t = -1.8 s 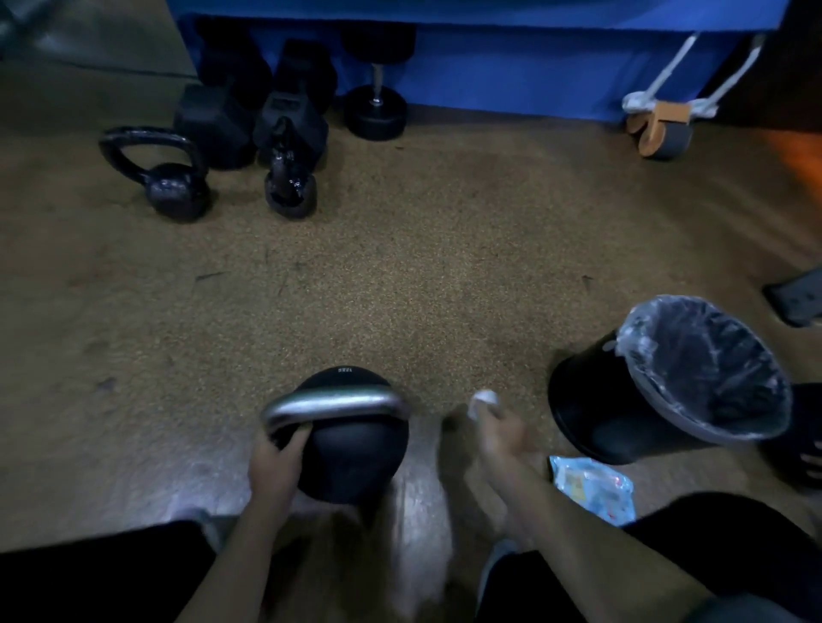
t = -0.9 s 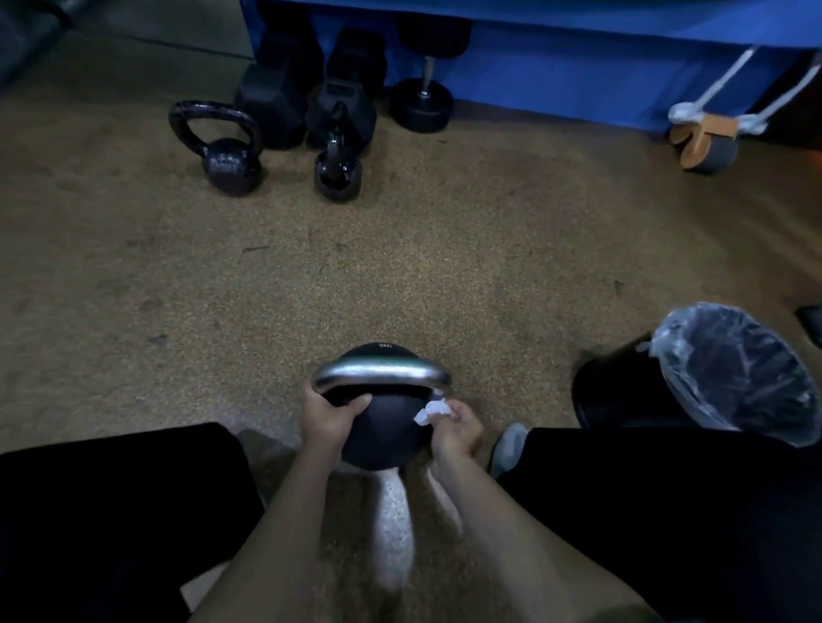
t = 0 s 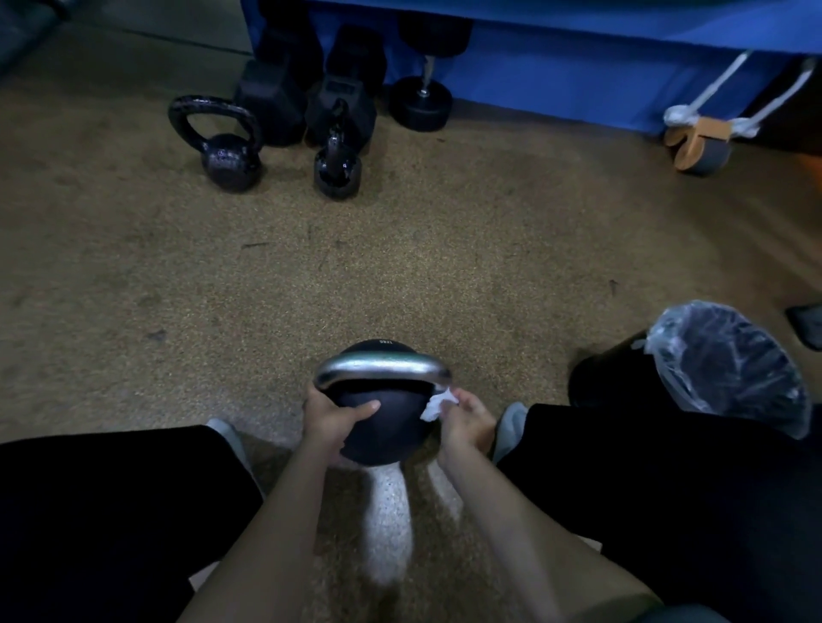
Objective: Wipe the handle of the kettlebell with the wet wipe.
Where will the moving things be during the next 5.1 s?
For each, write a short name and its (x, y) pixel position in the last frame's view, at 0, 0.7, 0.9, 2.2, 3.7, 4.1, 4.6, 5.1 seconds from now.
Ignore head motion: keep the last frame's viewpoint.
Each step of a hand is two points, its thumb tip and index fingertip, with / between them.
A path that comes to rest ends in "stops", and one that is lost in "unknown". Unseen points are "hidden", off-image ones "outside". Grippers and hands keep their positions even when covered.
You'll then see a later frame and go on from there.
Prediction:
white wet wipe: (438, 405) (442, 403) (439, 404) (456, 386) (434, 396) (430, 397) (449, 387) (450, 363)
left hand: (389, 403)/(337, 376) (390, 384)/(343, 369) (381, 388)/(339, 371) (382, 393)/(339, 377) stops
right hand: (443, 407)/(447, 390) (448, 401)/(450, 386) (447, 405)/(449, 388) (463, 383)/(448, 369) (440, 397)/(447, 393) (438, 396)/(444, 393) (457, 376)/(451, 365) (459, 376)/(448, 356)

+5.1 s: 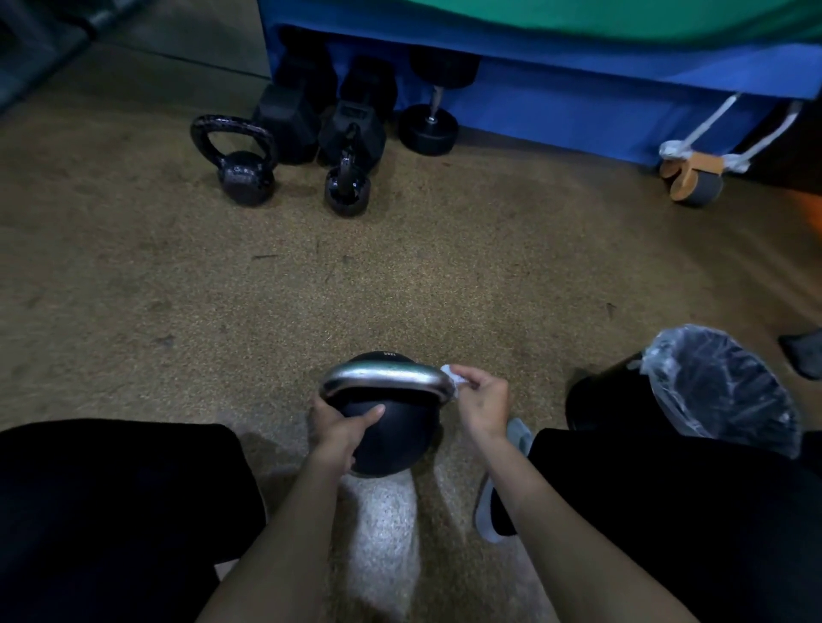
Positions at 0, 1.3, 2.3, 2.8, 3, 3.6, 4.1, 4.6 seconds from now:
white wet wipe: (452, 375) (455, 383) (455, 386) (453, 397) (455, 393) (449, 399) (440, 408) (448, 400)
right hand: (460, 388)/(450, 369) (453, 379)/(451, 372) (453, 381)/(457, 384) (459, 390)/(461, 394) (457, 397)/(458, 396) (452, 407)/(453, 406) (443, 413)/(442, 413) (455, 393)/(455, 396)

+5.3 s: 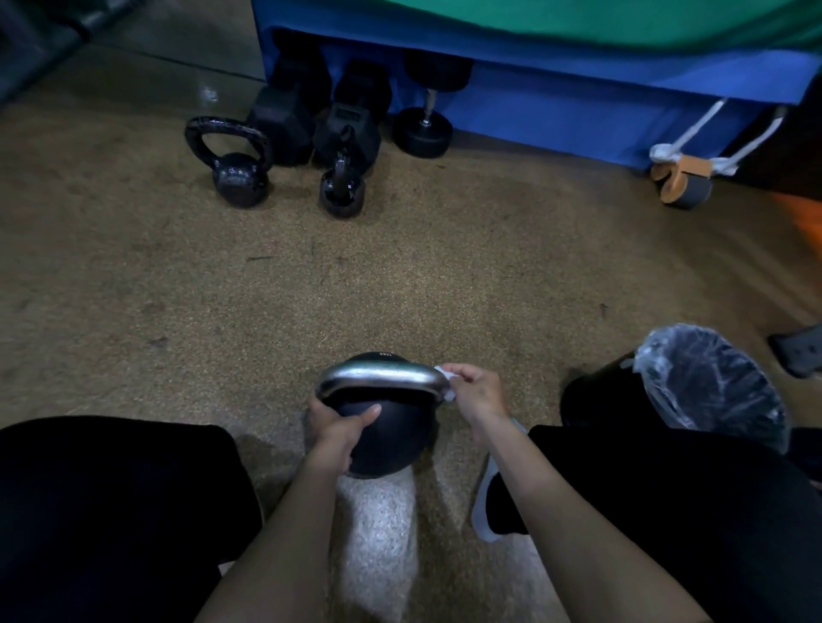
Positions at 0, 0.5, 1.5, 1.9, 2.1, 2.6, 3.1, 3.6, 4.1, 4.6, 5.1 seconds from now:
white wet wipe: (447, 378) (448, 375) (446, 375) (451, 377) (449, 380) (450, 381) (445, 397) (444, 407) (436, 407) (452, 383) (452, 381)
right hand: (447, 377)/(438, 369) (448, 375)/(440, 369) (447, 372)/(443, 367) (445, 372)/(445, 370) (451, 380)/(445, 376) (455, 381)/(451, 382) (444, 395)/(449, 394) (446, 412)/(447, 403) (441, 411)/(443, 403) (452, 377)/(448, 374) (444, 378)/(444, 379)

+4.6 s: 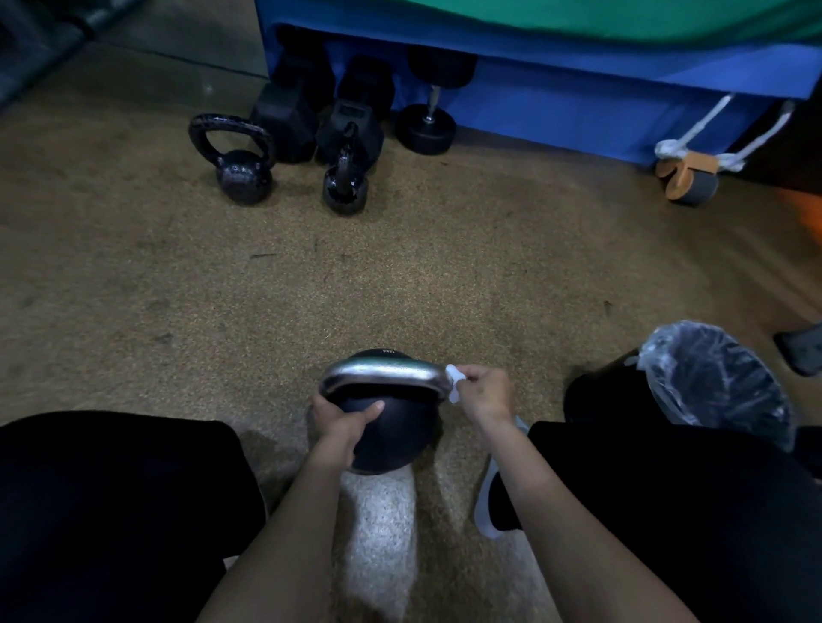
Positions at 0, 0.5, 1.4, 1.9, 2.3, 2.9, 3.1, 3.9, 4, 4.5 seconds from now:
white wet wipe: (455, 380) (454, 378) (451, 371) (447, 370) (449, 373) (450, 381) (449, 378) (446, 387) (449, 389) (440, 396)
right hand: (455, 374)/(451, 370) (446, 375)/(447, 376) (454, 369)/(444, 364) (445, 366)/(443, 363) (445, 366)/(447, 370) (451, 376)/(456, 378) (456, 376)/(459, 376) (450, 379)/(457, 384) stops

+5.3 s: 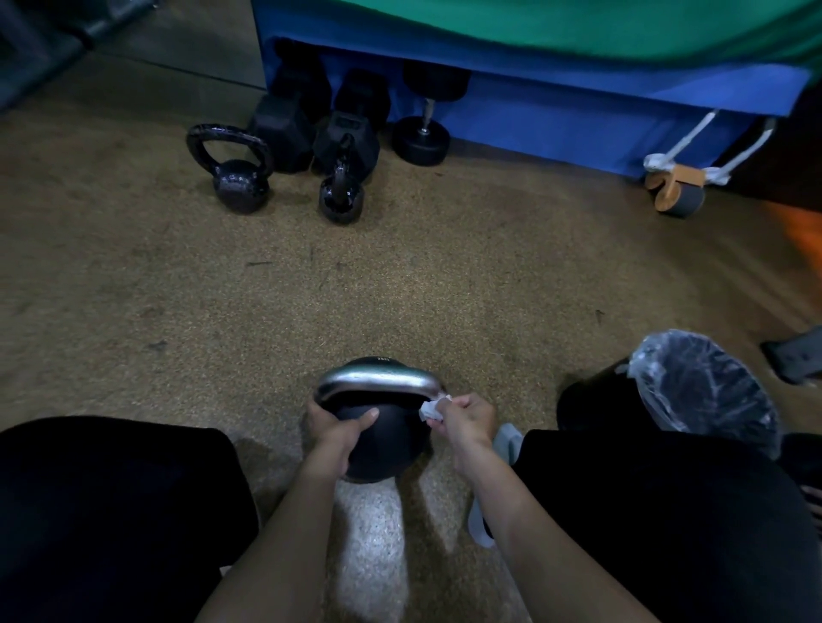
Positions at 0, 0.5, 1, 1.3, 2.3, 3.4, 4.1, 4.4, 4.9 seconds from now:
white wet wipe: (433, 409) (448, 391) (439, 379) (434, 373) (440, 376) (442, 380) (440, 387) stops
right hand: (440, 405)/(447, 405) (449, 387)/(444, 385) (448, 377)/(435, 373) (447, 370)/(432, 369) (445, 373)/(440, 368) (450, 382)/(443, 379) (444, 389)/(441, 387) (444, 395)/(443, 395) (445, 394)/(446, 396)

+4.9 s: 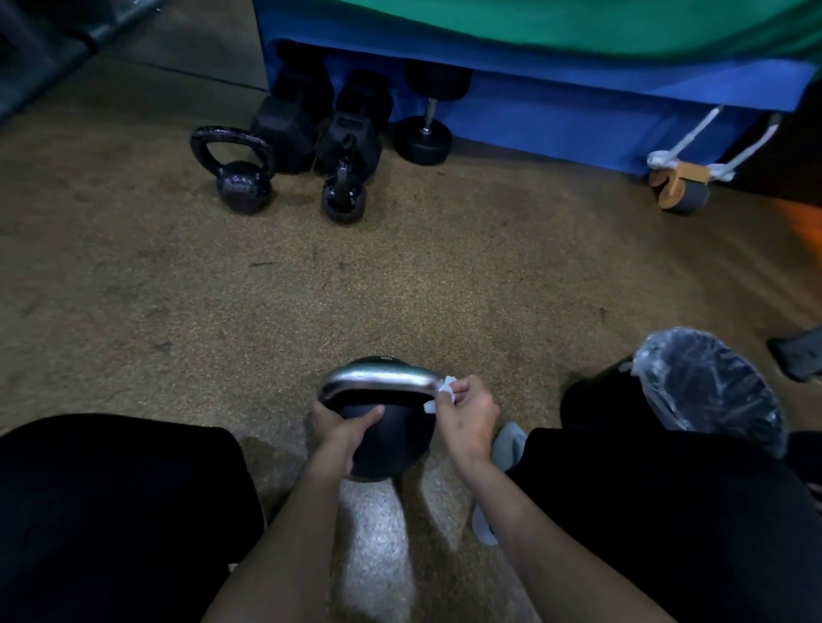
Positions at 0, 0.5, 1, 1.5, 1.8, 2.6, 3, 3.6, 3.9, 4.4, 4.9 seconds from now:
white wet wipe: (442, 392) (427, 404) (434, 400) (446, 379) stops
right hand: (448, 392)/(449, 394) (433, 401)/(435, 407) (440, 395)/(441, 401) (451, 377)/(446, 373) (451, 370)/(442, 366) (440, 370)/(431, 367) (443, 369)/(433, 368) (444, 369)/(437, 369) stops

